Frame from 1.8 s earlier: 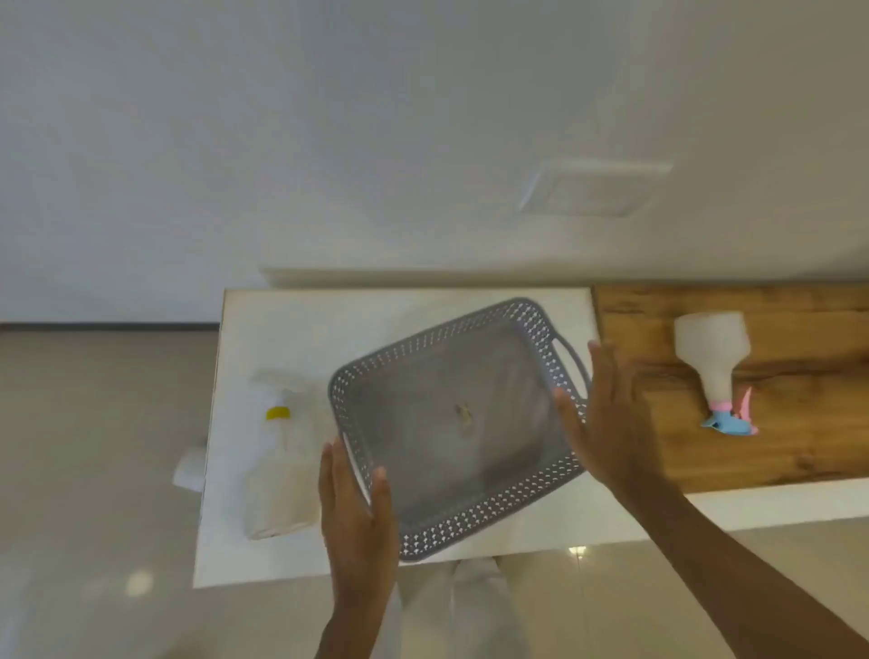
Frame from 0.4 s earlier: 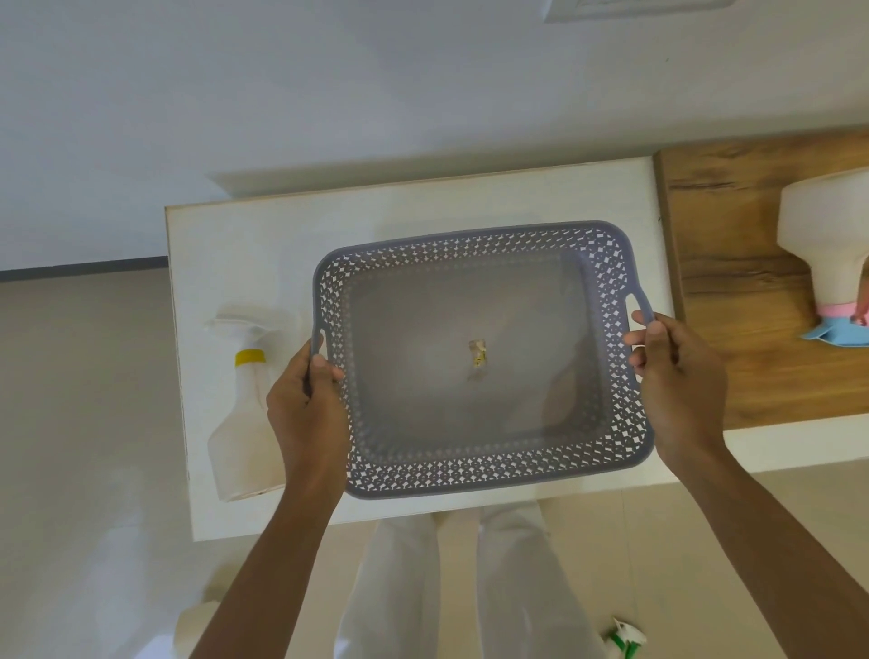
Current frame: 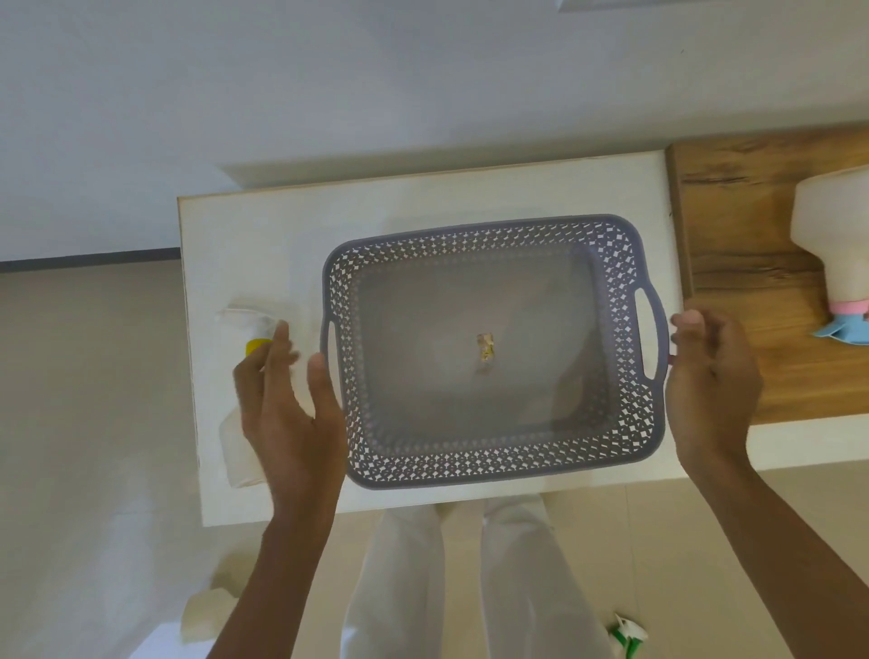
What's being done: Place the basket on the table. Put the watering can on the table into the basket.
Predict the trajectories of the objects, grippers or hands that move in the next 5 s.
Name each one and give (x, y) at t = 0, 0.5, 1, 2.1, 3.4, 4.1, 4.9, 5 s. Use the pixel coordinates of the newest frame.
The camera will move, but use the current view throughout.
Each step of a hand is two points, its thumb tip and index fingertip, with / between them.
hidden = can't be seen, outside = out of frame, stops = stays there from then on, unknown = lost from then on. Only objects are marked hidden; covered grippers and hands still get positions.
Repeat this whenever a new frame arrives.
spray bottle with white head and yellow collar: (247, 428) (224, 440) (419, 398) (391, 307) hidden (394, 319) stops
spray bottle with blue head and pink collar: (838, 238) (838, 238) (838, 238) (838, 238) (859, 234) (626, 305) (501, 300) (503, 302)
left hand: (307, 358)/(284, 330) (259, 438)/(193, 428) (452, 480)/(378, 355) (412, 341)/(372, 281) (850, 217)/outside (632, 356)/(571, 270) (509, 340)/(470, 288) (505, 343)/(469, 290)
right hand: (695, 315)/(680, 309) (770, 394)/(750, 374) (463, 388)/(465, 317) (399, 325)/(404, 286) outside (693, 298)/(716, 241) (520, 317)/(538, 273) (521, 326)/(540, 281)

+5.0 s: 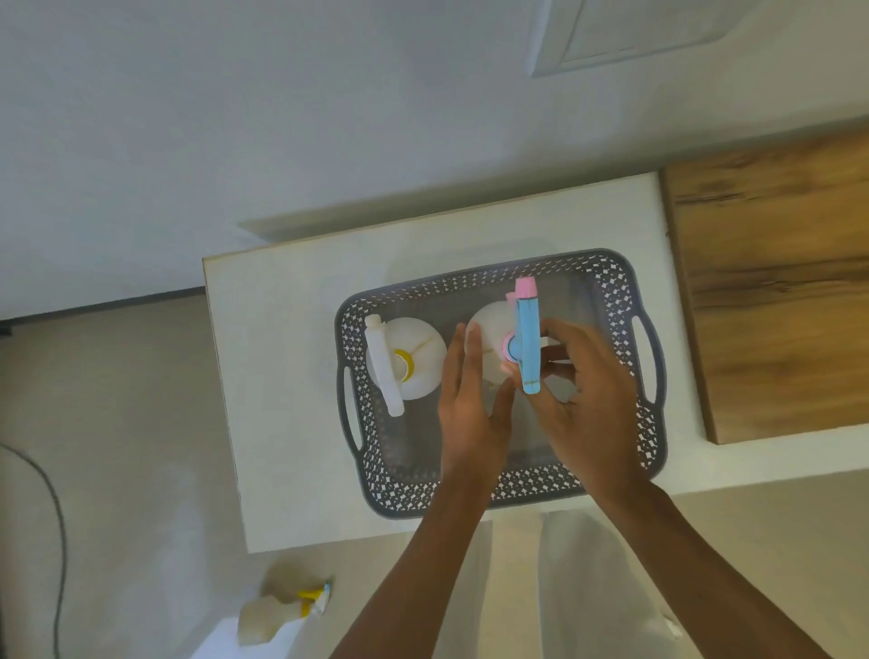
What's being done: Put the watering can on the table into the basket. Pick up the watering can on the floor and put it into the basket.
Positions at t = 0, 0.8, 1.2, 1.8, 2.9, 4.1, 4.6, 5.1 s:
spray bottle with green collar and trigger: outside outside outside (638, 638) outside (582, 327) stops
left hand: (506, 377)/(468, 329) outside outside outside/(678, 632) outside/(770, 643) (591, 363)/(555, 317) (608, 417)/(562, 364) unknown
right hand: (516, 369)/(530, 328) outside outside (647, 626)/(663, 632) outside (605, 344)/(632, 302) (620, 386)/(668, 311) unknown

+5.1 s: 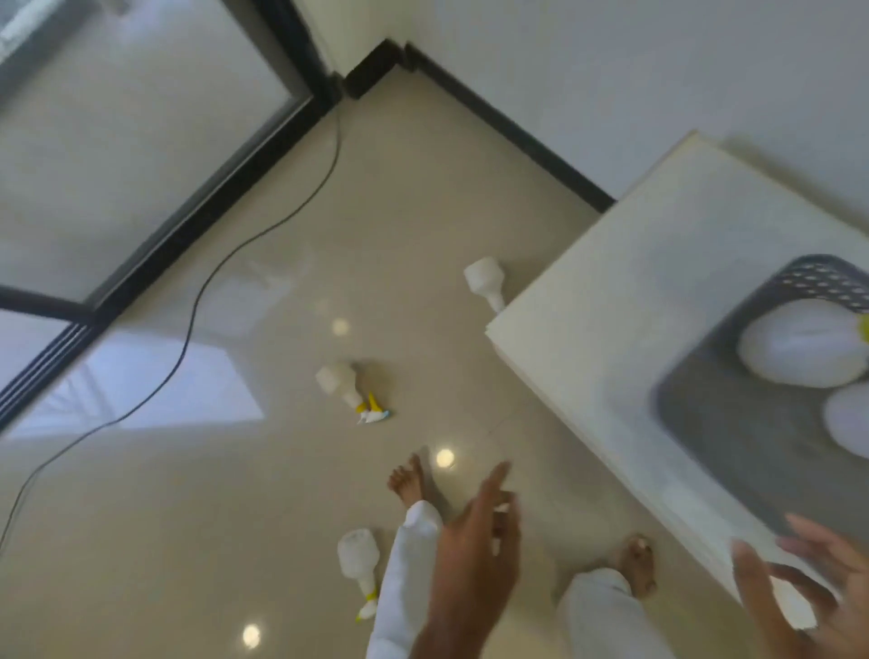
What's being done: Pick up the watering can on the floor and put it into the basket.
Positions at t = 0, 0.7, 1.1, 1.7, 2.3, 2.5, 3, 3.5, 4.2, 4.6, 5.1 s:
spray bottle with yellow trigger and blue nozzle: (344, 385) (344, 385) (344, 385) (371, 404) (752, 456) (798, 439) (759, 406) (727, 409) stops
spray bottle with pink head and blue collar: (486, 281) (486, 281) (486, 281) (486, 281) (486, 281) (486, 281) (486, 281) (486, 281) (486, 281) (486, 281) (422, 279)

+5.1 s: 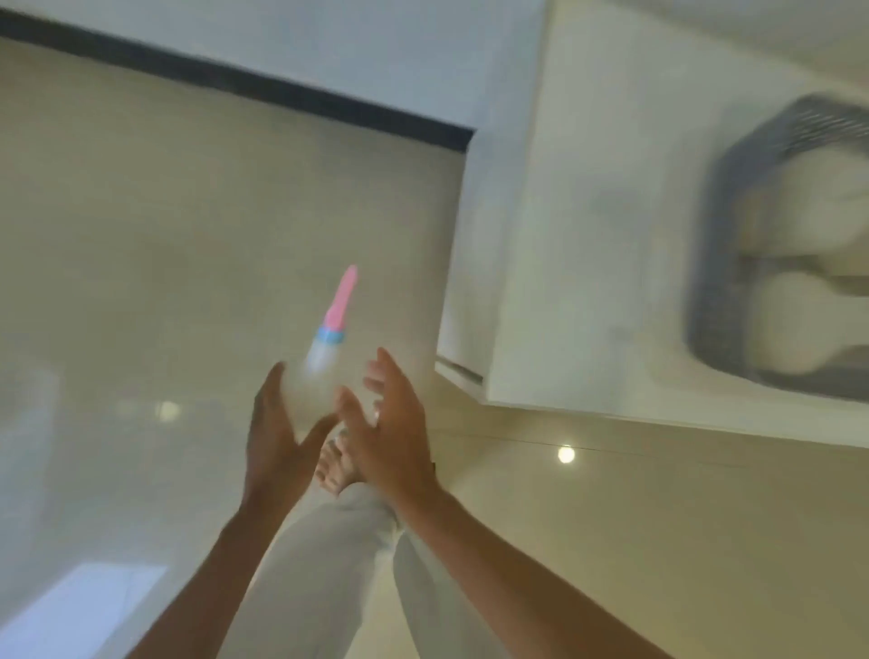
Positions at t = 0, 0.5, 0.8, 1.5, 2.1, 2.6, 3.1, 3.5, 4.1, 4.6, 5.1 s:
spray bottle with pink head and blue collar: (314, 385) outside outside outside outside outside stops
spray bottle with yellow nozzle and collar: hidden hidden hidden hidden outside outside outside (453, 652) outside outside outside
left hand: (340, 421)/(285, 365) outside/(839, 622) outside outside outside (695, 638)/(665, 585) outside (464, 643)/(417, 638) outside outside outside

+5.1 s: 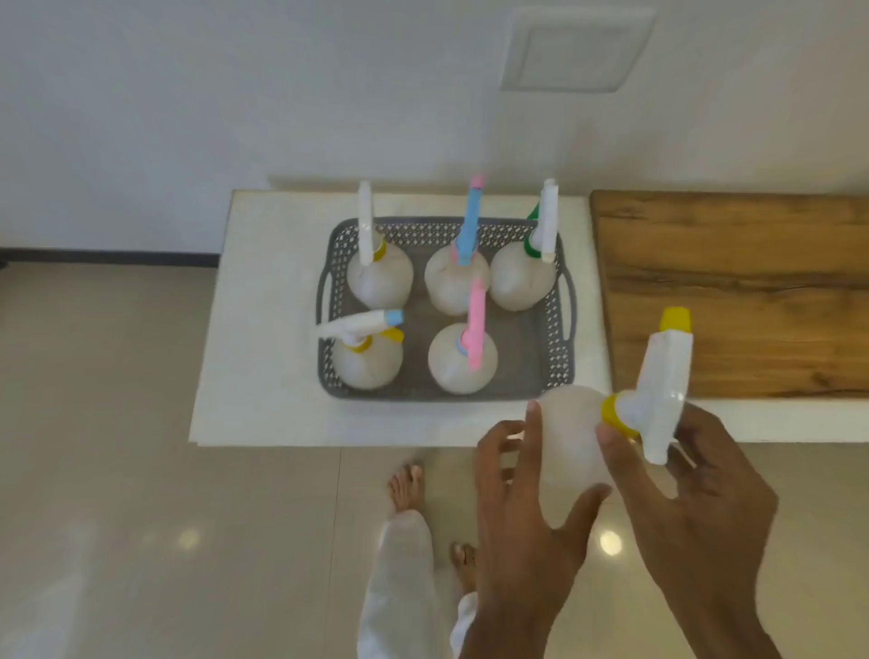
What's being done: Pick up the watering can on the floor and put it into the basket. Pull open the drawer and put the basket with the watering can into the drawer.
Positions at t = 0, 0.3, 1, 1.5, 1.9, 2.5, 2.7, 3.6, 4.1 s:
spray bottle with yellow nozzle and collar: (577, 432) (544, 339) (523, 343) stops
white cabinet drawer: hidden hidden hidden hidden (442, 444) (436, 447) (428, 452) (419, 473) (417, 509)
left hand: (601, 479)/(533, 402) (554, 393)/(515, 320) (548, 400)/(520, 336) (376, 492)/(373, 466) (227, 463)/(196, 424) (260, 478)/(200, 453) (361, 520)/(345, 465) outside/(359, 595) outside
right hand: (597, 422)/(632, 396) (554, 341)/(588, 319) (524, 344)/(549, 320) (547, 396)/(600, 369) (481, 488)/(513, 481) (430, 502)/(460, 454) (435, 528)/(454, 469) outside/(455, 595) outside

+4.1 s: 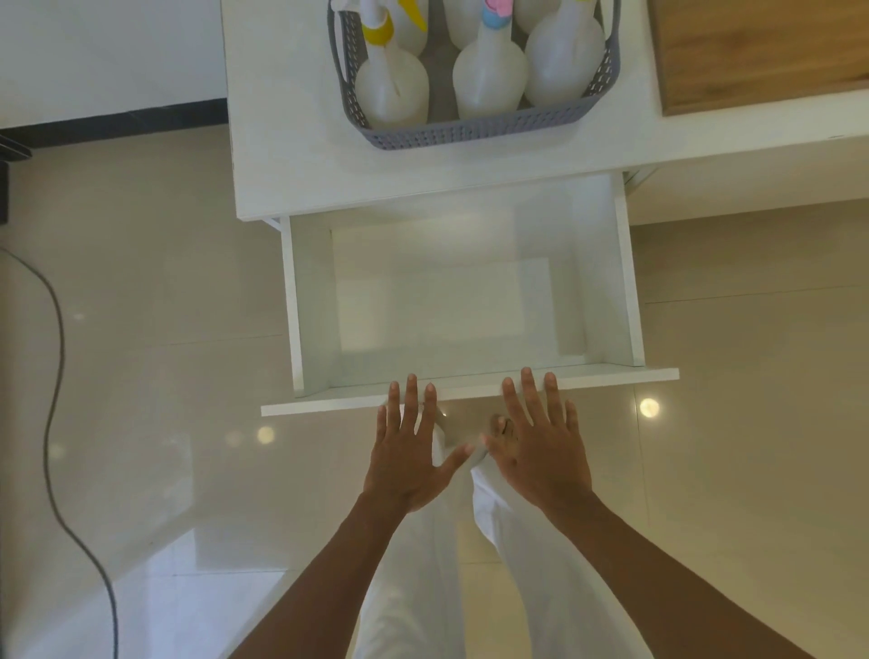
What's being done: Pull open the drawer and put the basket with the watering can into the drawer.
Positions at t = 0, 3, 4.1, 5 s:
grey perforated plastic basket: (475, 68) hidden (450, 311) (445, 314)
white cabinet drawer: (464, 296) (456, 317) stops

